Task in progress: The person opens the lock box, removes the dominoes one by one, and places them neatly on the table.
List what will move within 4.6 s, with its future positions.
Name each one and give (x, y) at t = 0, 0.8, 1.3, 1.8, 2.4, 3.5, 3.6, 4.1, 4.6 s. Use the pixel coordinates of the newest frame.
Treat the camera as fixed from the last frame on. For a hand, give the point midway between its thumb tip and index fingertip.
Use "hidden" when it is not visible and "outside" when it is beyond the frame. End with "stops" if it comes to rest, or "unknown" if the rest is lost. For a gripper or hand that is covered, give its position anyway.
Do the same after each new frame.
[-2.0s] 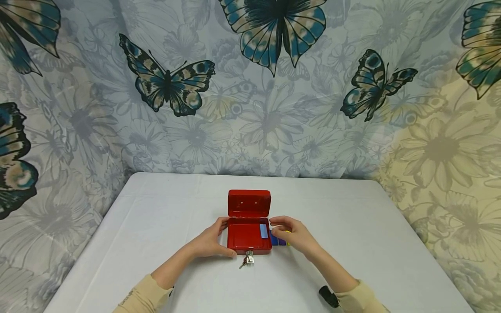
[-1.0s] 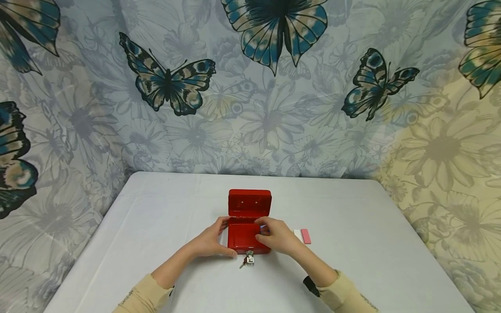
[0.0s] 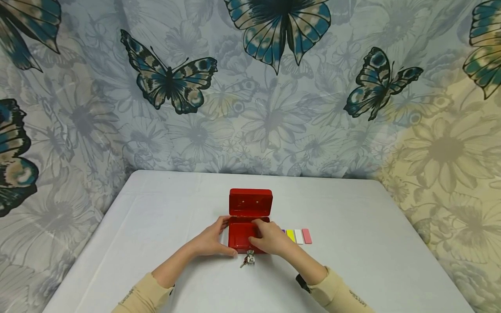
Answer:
light blue domino: hidden (258, 231) (253, 232) (248, 233) (240, 234) (235, 235) (235, 234) (237, 233) (243, 231)
right hand: (256, 233) (260, 230) (258, 234) (253, 234) (245, 236) (239, 237) (239, 237) (243, 236) (248, 233)

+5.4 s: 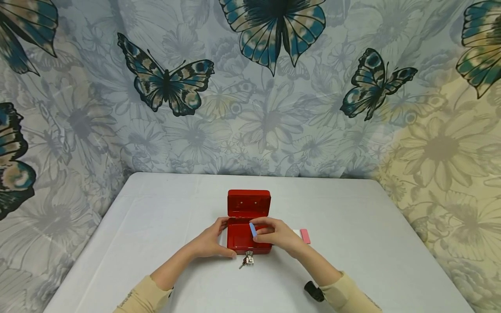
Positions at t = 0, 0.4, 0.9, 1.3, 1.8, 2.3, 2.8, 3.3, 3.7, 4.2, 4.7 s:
light blue domino: (253, 230) (263, 229) (277, 231) (289, 232) (303, 231) (312, 232) stops
right hand: (259, 231) (270, 230) (284, 232) (295, 232) (310, 232) (319, 234) stops

